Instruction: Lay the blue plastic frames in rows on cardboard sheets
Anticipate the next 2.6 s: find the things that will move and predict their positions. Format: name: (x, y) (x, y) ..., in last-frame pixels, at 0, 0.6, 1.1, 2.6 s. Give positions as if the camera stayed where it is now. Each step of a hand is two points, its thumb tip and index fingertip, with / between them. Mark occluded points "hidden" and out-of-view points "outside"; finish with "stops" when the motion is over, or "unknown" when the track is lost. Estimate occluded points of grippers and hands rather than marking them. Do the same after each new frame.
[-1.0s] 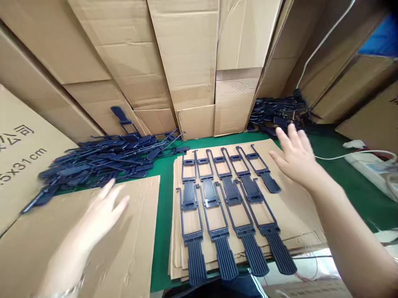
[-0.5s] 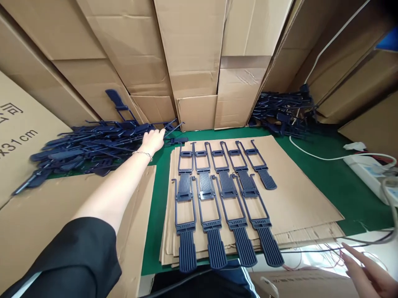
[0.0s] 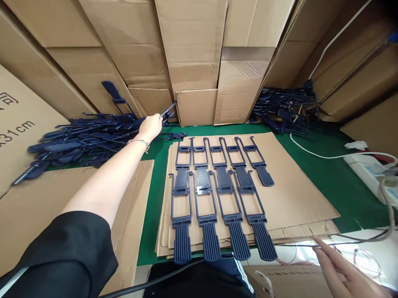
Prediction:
blue plastic frame: (160, 118) (154, 101) (226, 180) (297, 203)
left hand: (161, 119)/(161, 122) (146, 102)/(160, 100) (219, 164)/(235, 169) (166, 179)/(172, 174)
right hand: (315, 254)/(310, 239) (299, 240)/(294, 222) (223, 206)/(259, 175) (284, 210)/(302, 187)

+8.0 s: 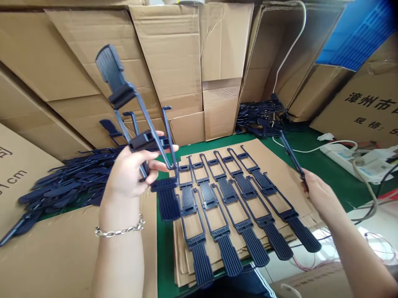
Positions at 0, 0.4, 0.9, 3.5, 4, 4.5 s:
blue plastic frame: (285, 166) (281, 166) (267, 161) (259, 162) stops
blue plastic frame: (129, 112) (71, 116) (103, 123) hidden (310, 207) hidden
blue plastic frame: (160, 170) (132, 155) (144, 162) (112, 164) (97, 161) (114, 159)
left hand: (161, 155)/(164, 137) (126, 153)/(123, 137) (143, 154)/(143, 139) (100, 147)/(108, 144) (61, 148)/(75, 142) (85, 142)/(95, 140)

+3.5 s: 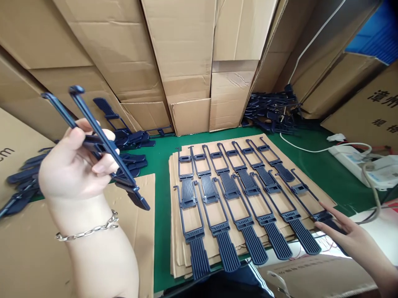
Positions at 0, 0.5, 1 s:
blue plastic frame: (101, 151) (84, 146) (104, 144)
left hand: (84, 128)/(95, 126) (36, 126)/(51, 119) (66, 121)/(79, 119)

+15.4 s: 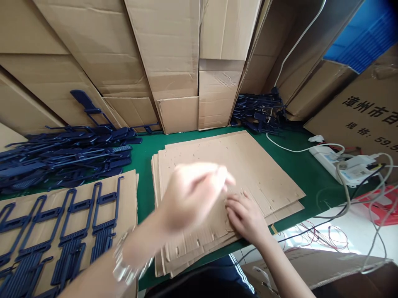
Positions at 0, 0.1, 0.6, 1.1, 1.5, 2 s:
cardboard sheet: (227, 186) (226, 186) (227, 187) (227, 186) (233, 183) (242, 182)
right hand: (229, 209)/(223, 203) (222, 231)/(220, 215) (219, 254)/(217, 221) (219, 246)/(220, 221) (218, 246)/(220, 227) (223, 235)/(223, 220)

